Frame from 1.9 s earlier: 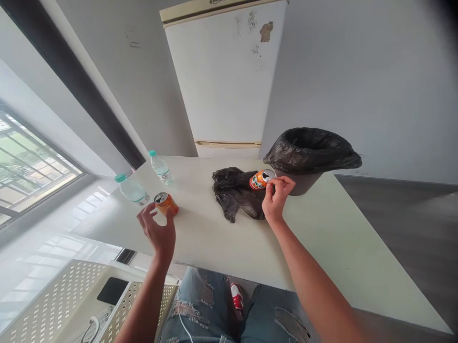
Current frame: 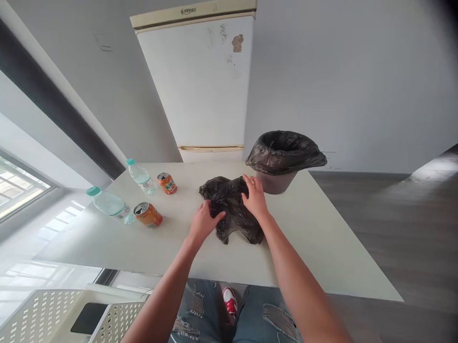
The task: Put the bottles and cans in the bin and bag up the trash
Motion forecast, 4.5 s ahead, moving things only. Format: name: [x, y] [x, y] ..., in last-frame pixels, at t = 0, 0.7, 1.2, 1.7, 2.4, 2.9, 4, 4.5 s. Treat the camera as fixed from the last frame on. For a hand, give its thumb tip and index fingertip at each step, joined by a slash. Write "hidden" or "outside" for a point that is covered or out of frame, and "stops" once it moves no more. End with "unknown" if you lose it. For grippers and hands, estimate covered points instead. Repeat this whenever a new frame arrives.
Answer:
black plastic trash bag: [230, 207] [226, 232] [233, 242] [232, 244] [221, 234] [231, 237] [232, 243] [237, 243]
left hand: [217, 209]/[212, 206] [185, 219]/[189, 217] [185, 206]/[191, 208] [196, 221]/[195, 223] [182, 211]/[182, 217] [213, 215]/[216, 203] [211, 217]/[211, 203] [211, 216]/[211, 203]
right hand: [244, 192]/[243, 177] [252, 185]/[249, 188] [283, 198]/[286, 206] [235, 241]/[239, 242] [243, 227]/[243, 231] [264, 225]/[259, 209] [235, 209]/[233, 203] [237, 209]/[238, 198]

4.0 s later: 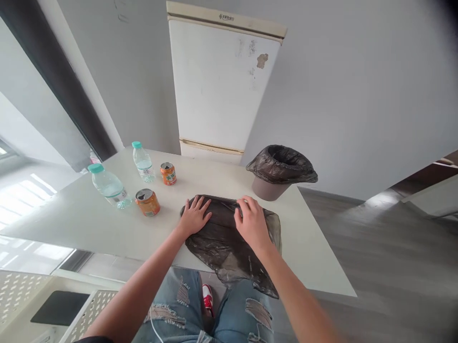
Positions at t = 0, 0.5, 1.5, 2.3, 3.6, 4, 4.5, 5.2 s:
black plastic trash bag: [229, 238] [230, 239] [229, 234] [232, 224] [238, 220] [212, 208] [210, 209] [216, 220]
left hand: [210, 212]/[210, 199] [210, 211]/[211, 199] [205, 238]/[209, 220] [192, 206]/[200, 202] [229, 226]/[227, 210] [204, 220]/[210, 212] [210, 231]/[213, 214] [217, 233]/[222, 226]
right hand: [239, 207]/[235, 201] [235, 208]/[235, 198] [252, 250]/[250, 231] [259, 219]/[259, 219] [280, 225]/[277, 215] [208, 210]/[204, 203] [213, 234]/[213, 217] [231, 225]/[227, 221]

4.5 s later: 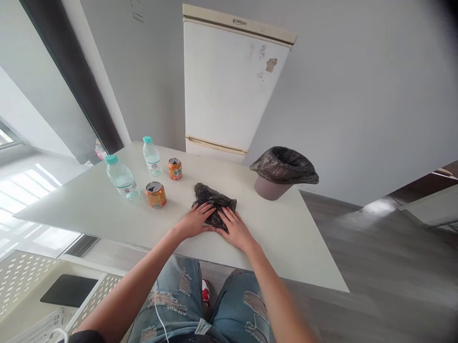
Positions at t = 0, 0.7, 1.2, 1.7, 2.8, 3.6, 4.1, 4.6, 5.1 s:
black plastic trash bag: [215, 205] [221, 215] [224, 220] [225, 227] [213, 225] [293, 230] [308, 238] stops
left hand: [215, 225]/[218, 210] [221, 228]/[226, 221] [213, 244]/[223, 229] [219, 229]/[222, 226] [202, 215]/[210, 211] [195, 214]/[202, 213] [207, 213]/[205, 203] stops
right hand: [217, 228]/[217, 212] [235, 220]/[231, 217] [220, 253]/[221, 242] [231, 229]/[225, 225] [212, 234]/[206, 217] [292, 237]/[287, 226] [306, 240]/[307, 231] [301, 239]/[305, 228] [304, 239]/[308, 230]

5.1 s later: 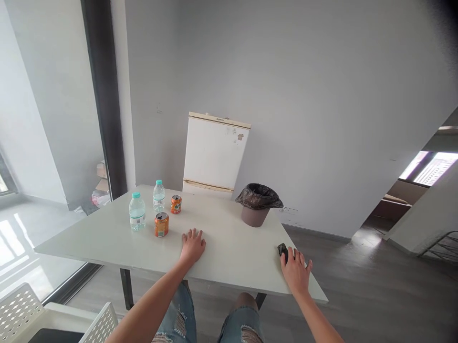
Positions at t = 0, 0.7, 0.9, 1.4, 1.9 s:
black plastic trash bag: [283, 252] [294, 263] [285, 262] stops
small bin with black liner: [258, 204] [258, 204] [258, 204] [257, 203] [241, 211]
right hand: [285, 255]/[287, 248] [275, 256]/[267, 245] [276, 236]/[271, 226] [254, 197]/[258, 191] [238, 203]/[235, 200]

